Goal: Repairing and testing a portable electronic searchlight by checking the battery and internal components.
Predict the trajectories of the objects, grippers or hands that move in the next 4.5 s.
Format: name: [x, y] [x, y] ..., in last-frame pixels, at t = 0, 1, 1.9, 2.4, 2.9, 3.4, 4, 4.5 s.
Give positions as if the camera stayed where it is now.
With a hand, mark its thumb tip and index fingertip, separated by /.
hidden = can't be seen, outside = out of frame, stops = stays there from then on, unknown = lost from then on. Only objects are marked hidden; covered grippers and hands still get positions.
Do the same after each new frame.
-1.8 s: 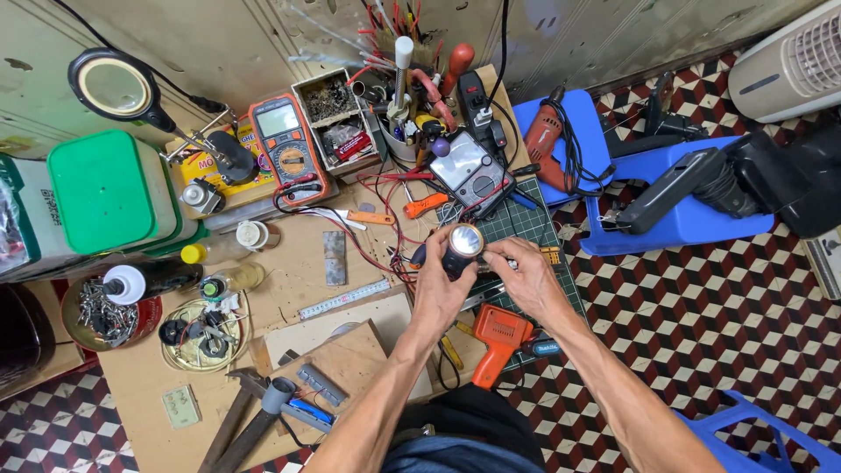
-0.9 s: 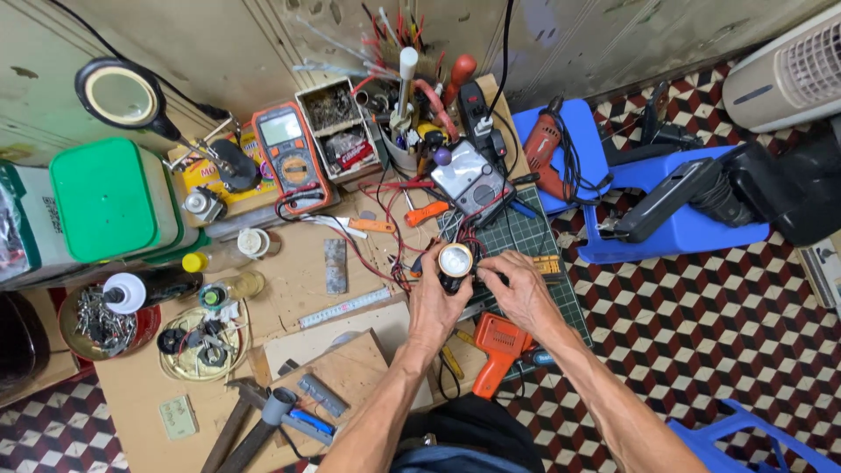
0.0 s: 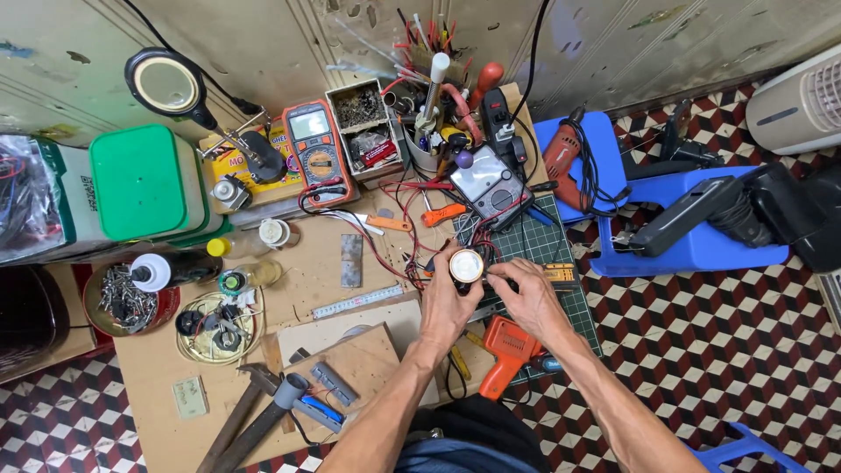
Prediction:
black searchlight head with reflector: [465, 268] [530, 234] [523, 250] stops
orange soldering gun: [509, 348] [509, 348] [509, 348] [509, 348] [510, 339] [516, 338] [518, 350] outside
left hand: [479, 277]/[453, 246] [451, 353]/[423, 313] [223, 432]/[265, 419] [249, 423]/[254, 401] [251, 394]/[255, 370] [270, 374]/[271, 350] [282, 369]/[283, 346] [289, 398]/[287, 380]
right hand: [491, 281]/[491, 273] [530, 240]/[532, 240] [400, 375]/[405, 350] [339, 407]/[353, 385] [507, 365]/[531, 367] [500, 363]/[523, 359] [502, 395]/[514, 370] outside/[445, 441]

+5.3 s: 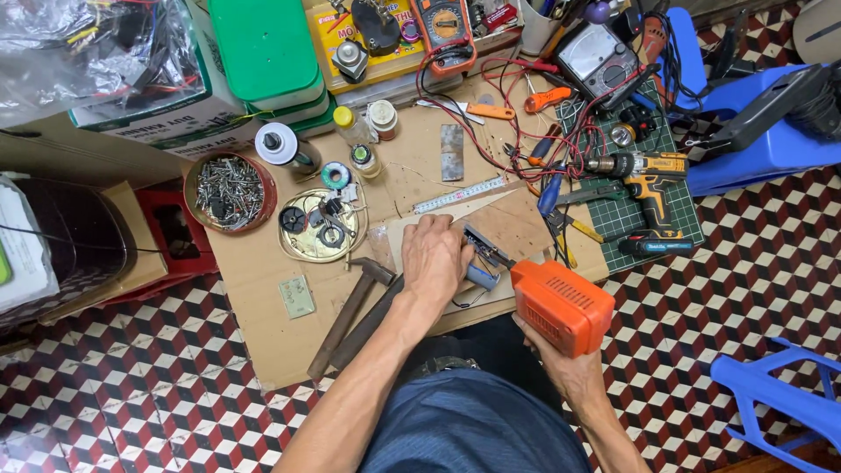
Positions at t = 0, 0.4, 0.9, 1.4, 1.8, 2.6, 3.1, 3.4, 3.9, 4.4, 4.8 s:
orange soldering gun: [561, 305] [569, 255] [608, 307] [574, 304] [577, 298] [560, 295] stops
left hand: [470, 252]/[461, 237] [469, 249]/[458, 230] [473, 233]/[477, 223] [471, 224]/[477, 209] [471, 227]/[476, 217] [464, 246]/[452, 241] [462, 249]/[457, 246] stops
right hand: [521, 326]/[532, 312] [517, 269]/[526, 260] [552, 314]/[553, 307] [532, 324]/[538, 315] [531, 313]/[535, 311] [524, 314]/[529, 306] stops

